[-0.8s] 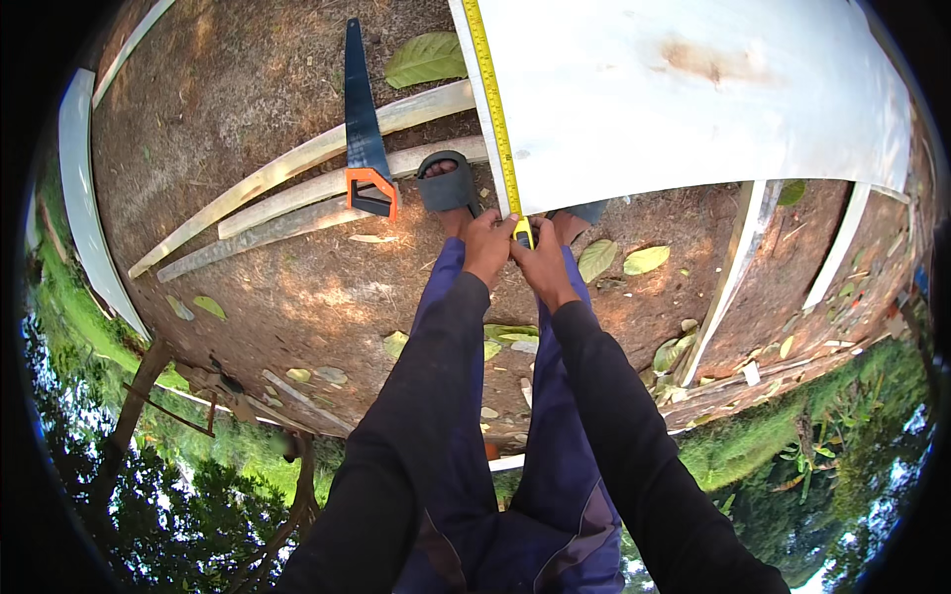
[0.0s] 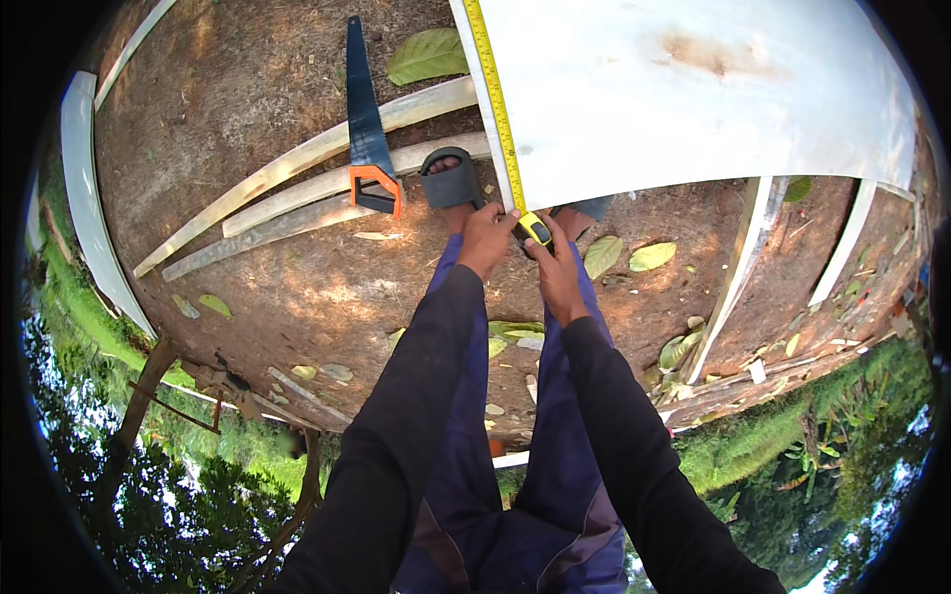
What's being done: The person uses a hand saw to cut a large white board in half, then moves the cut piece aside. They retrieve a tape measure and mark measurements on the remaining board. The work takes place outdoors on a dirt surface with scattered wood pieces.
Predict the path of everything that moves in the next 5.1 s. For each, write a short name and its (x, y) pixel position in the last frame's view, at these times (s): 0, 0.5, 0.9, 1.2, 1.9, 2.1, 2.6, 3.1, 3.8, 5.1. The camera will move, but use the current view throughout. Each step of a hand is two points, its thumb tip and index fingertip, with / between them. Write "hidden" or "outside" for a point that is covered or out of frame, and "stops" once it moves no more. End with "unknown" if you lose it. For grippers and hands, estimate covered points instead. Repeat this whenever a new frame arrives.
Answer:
yellow tape measure: (502, 126) (503, 127) (500, 119) (499, 113) (508, 118) (507, 120) (503, 82) (504, 79) (502, 73) (438, 23)
small dark pencil: (477, 203) (477, 204) (477, 204) (478, 206) (516, 126) (514, 103) (506, 98) (503, 96) (498, 96) (631, 205)
left hand: (516, 209)/(517, 212) (520, 207)/(516, 211) (510, 210)/(518, 211) (514, 212)/(517, 205) (525, 214)/(524, 218) (523, 215)/(521, 223) (525, 215)/(522, 226) (526, 217)/(522, 228) (524, 217)/(524, 227) (508, 228)/(508, 235)
right hand: (527, 243)/(536, 219) (521, 249)/(535, 222) (505, 219)/(515, 216) (502, 212)/(511, 214) (526, 138)/(529, 130) (511, 117)/(511, 101) (497, 99)/(511, 108) (493, 94)/(508, 105) (489, 98)/(503, 106) (635, 204)/(638, 194)

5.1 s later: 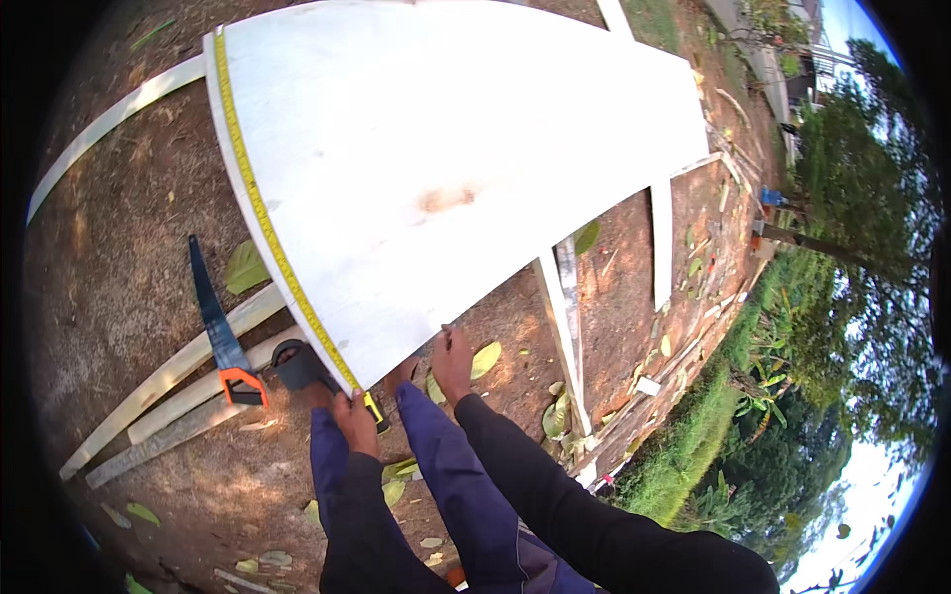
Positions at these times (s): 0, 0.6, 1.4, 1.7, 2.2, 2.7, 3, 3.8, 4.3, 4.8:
yellow tape measure: (267, 230) (257, 240) (110, 347) (103, 380) (127, 364) (204, 281) (266, 273) (323, 257) stops
small dark pencil: (447, 336) (465, 252) (362, 293) (366, 367) (375, 359) (386, 354) (447, 327) (447, 312) (360, 271) (331, 334)
left hand: (363, 388)/(366, 393) (351, 405)/(352, 403) (228, 504)/(229, 501) (193, 499)/(197, 499) (193, 478)/(199, 483) (253, 418)/(260, 425) (314, 415)/(317, 420) (373, 394)/(375, 397) (366, 375)/(369, 380) (372, 367)/(368, 370)
right hand: (449, 334)/(451, 324) (462, 261)/(458, 251) (362, 312)/(365, 299) (372, 374)/(376, 360) (364, 368)/(368, 353) (377, 361)/(381, 348) (436, 336)/(438, 323) (444, 315)/(436, 312) (363, 277)/(363, 268) (332, 333)/(331, 332)

